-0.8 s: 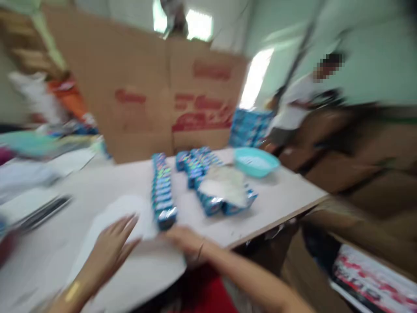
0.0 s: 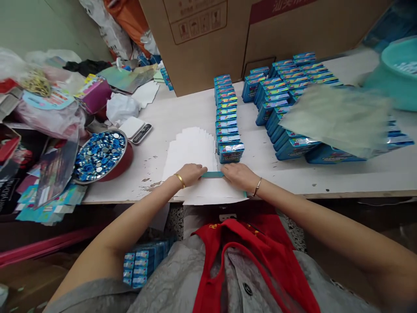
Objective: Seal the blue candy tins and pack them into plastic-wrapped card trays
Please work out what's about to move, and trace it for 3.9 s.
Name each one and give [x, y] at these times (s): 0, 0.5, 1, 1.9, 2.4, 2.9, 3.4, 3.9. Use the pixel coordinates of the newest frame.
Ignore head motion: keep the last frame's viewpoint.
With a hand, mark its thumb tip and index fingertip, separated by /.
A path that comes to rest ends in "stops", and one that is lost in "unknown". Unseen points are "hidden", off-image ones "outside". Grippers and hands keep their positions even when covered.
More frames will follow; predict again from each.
blue and white card tray: [214, 186] [215, 188] [215, 186] [212, 183] [214, 184] [212, 186] [208, 189] [187, 184]
left hand: [201, 177]/[203, 175] [203, 174]/[205, 175] [202, 173]/[206, 173] [209, 198]/[208, 189] [206, 198]/[208, 192] [206, 198]/[213, 180] [206, 201]/[217, 189] [192, 191]/[193, 180]
right hand: [224, 176]/[225, 175] [226, 175]/[224, 176] [225, 181]/[221, 170] [227, 195]/[220, 187] [225, 196]/[228, 195] [220, 198]/[227, 194] [220, 199]/[224, 193] [203, 197]/[188, 182]

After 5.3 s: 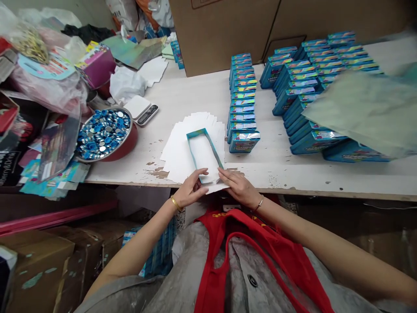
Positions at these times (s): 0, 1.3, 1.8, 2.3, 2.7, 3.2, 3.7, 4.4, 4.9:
blue and white card tray: [205, 157] [204, 152] [252, 184] [313, 165] [283, 161] [279, 164] [282, 158] [275, 154] [280, 154]
bunch of three blue candy tins: [244, 137] [244, 137] [244, 137] [252, 117] [266, 105] [317, 133] [313, 122] [347, 94] [347, 94]
bunch of three blue candy tins: [242, 117] [242, 117] [242, 117] [242, 117] [242, 117] [242, 117] [242, 117] [243, 102] [267, 134]
left hand: [210, 188]/[210, 172] [209, 180]/[208, 180] [243, 125]/[237, 108] [250, 129]/[260, 103] [259, 126]/[251, 78] [286, 158]/[305, 120] [276, 154]/[294, 116] [238, 119]/[251, 88] [261, 157]/[252, 96]
right hand: [225, 186]/[215, 176] [213, 176]/[210, 163] [258, 185]/[241, 173] [307, 182]/[302, 160] [286, 176]/[284, 156] [279, 173]/[280, 155] [280, 168]/[279, 151] [277, 167]/[276, 151] [281, 163]/[277, 149]

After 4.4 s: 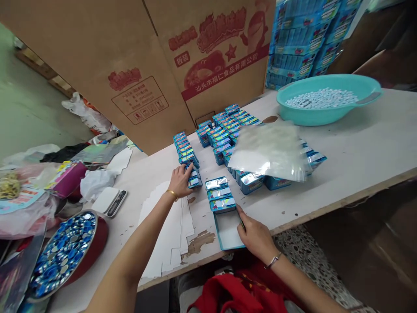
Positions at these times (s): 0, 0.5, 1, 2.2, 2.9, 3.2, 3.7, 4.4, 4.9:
blue and white card tray: [226, 221] [229, 221] [232, 218] [227, 185] [227, 185] [227, 185] [227, 185] [227, 185] [228, 216]
bunch of three blue candy tins: [192, 176] [195, 225] [235, 227] [232, 230] stops
clear plastic bag: hidden hidden hidden [252, 151] [266, 137] [277, 142] [341, 173] outside [274, 202]
left hand: [195, 188]/[193, 164] [195, 253]/[175, 197] [240, 247]/[237, 209] [258, 177]/[251, 170] [278, 133]/[264, 143] [299, 123]/[270, 146] [406, 147]/[333, 160] [319, 179]/[301, 152] [212, 197]/[220, 196]
right hand: [242, 223]/[236, 205] [242, 219]/[235, 204] [243, 219]/[236, 202] [256, 149]/[260, 150] [262, 133]/[267, 142] [280, 143]/[290, 142] outside/[384, 132] outside [245, 223]/[235, 219]

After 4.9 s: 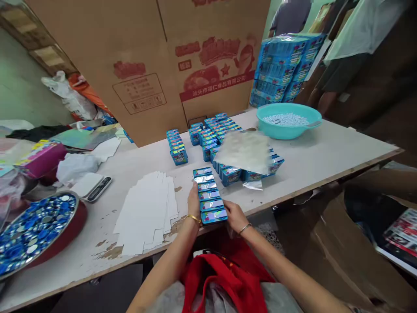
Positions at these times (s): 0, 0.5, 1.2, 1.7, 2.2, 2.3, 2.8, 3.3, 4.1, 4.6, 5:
blue and white card tray: [210, 200] [206, 216] [150, 269] [179, 248] [190, 242] [191, 236] [188, 233] stops
bunch of three blue candy tins: [205, 181] [201, 192] [140, 239] [182, 221] [194, 215] [194, 211] [189, 209] stops
bunch of three blue candy tins: [212, 207] [207, 227] [144, 298] [174, 267] [185, 260] [186, 254] [184, 249] stops
clear plastic bag: [246, 190] [219, 194] [187, 200] [191, 191] [193, 191] [193, 185] [191, 182] [191, 181] [193, 183] [192, 191] [190, 193]
left hand: [199, 182]/[204, 184] [193, 199]/[200, 199] [131, 249]/[144, 241] [175, 226]/[180, 224] [185, 218]/[179, 210] [186, 214]/[180, 207] [180, 205]/[181, 193] [177, 195]/[176, 200] [179, 203]/[180, 205] [173, 210]/[176, 215] [172, 213]/[173, 216]
right hand: [223, 206]/[215, 204] [218, 221]/[211, 217] [195, 213]/[188, 207] [196, 201]/[193, 203] [199, 196]/[195, 197] [200, 194]/[195, 195] [206, 201]/[199, 194] [203, 196]/[202, 200] [208, 206]/[210, 202] [206, 212]/[207, 219] [204, 216]/[207, 224]

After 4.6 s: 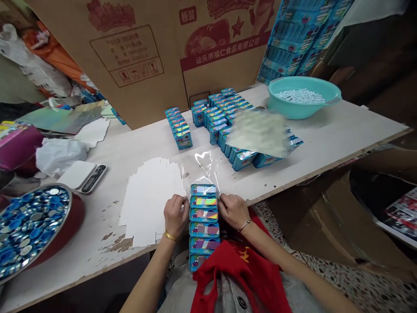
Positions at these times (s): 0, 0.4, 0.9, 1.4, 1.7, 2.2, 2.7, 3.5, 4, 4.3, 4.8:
blue and white card tray: [205, 228] [205, 228] [205, 228] [220, 240] [239, 218] [241, 213] [250, 211] [272, 205] [197, 210] [196, 209] [194, 205]
bunch of three blue candy tins: [203, 202] [203, 202] [203, 202] [206, 214] [231, 191] [235, 188] [240, 187] [254, 185] [180, 210] [177, 209] [176, 205]
bunch of three blue candy tins: [204, 245] [204, 245] [204, 245] [231, 246] [246, 229] [247, 226] [260, 220] [291, 207] [211, 200] [210, 199] [209, 195]
clear plastic bag: [204, 177] [203, 180] [202, 196] [213, 231] [233, 210] [234, 206] [244, 203] [265, 198] [196, 203] [195, 203] [194, 200]
stack of white card blanks: [151, 199] [151, 199] [151, 199] [151, 199] [151, 199] [175, 192] [188, 193] stops
left hand: [185, 199]/[188, 203] [183, 202]/[184, 205] [189, 222]/[188, 227] [225, 275]/[217, 274] [178, 210]/[175, 203] [165, 191]/[146, 192] [218, 167]/[210, 162] [231, 175]/[219, 181] [162, 205]/[157, 214] [162, 200]/[160, 210] [162, 198]/[157, 208]
right hand: [220, 198]/[222, 205] [219, 203]/[222, 210] [223, 218]/[226, 225] [250, 249]/[256, 257] [271, 241]/[273, 247] [250, 218]/[249, 200] unknown

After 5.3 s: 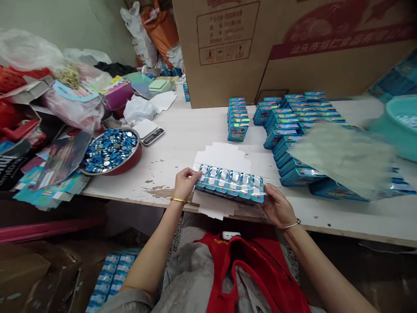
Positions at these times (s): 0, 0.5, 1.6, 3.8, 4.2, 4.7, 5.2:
blue and white card tray: [230, 189] [176, 177] [149, 181] stops
bunch of three blue candy tins: [214, 179] [159, 175] [135, 179] stops
bunch of three blue candy tins: [247, 187] [192, 171] [162, 174] stops
clear plastic bag: [230, 184] [176, 174] [150, 177] stops
white card blank with blue flap: hidden hidden [224, 183] [232, 195] [237, 183] [241, 177] [236, 175]
left hand: [203, 172]/[195, 178] [143, 171]/[135, 180] [217, 229]/[219, 210] [229, 216]/[236, 211] [238, 244]/[239, 212] [237, 195]/[236, 192] [236, 211]/[220, 186]
right hand: [264, 186]/[264, 191] [201, 165]/[207, 170] [231, 231]/[227, 200] [228, 223]/[223, 220] [248, 234]/[248, 208] [249, 212]/[248, 195] [245, 213]/[239, 196]

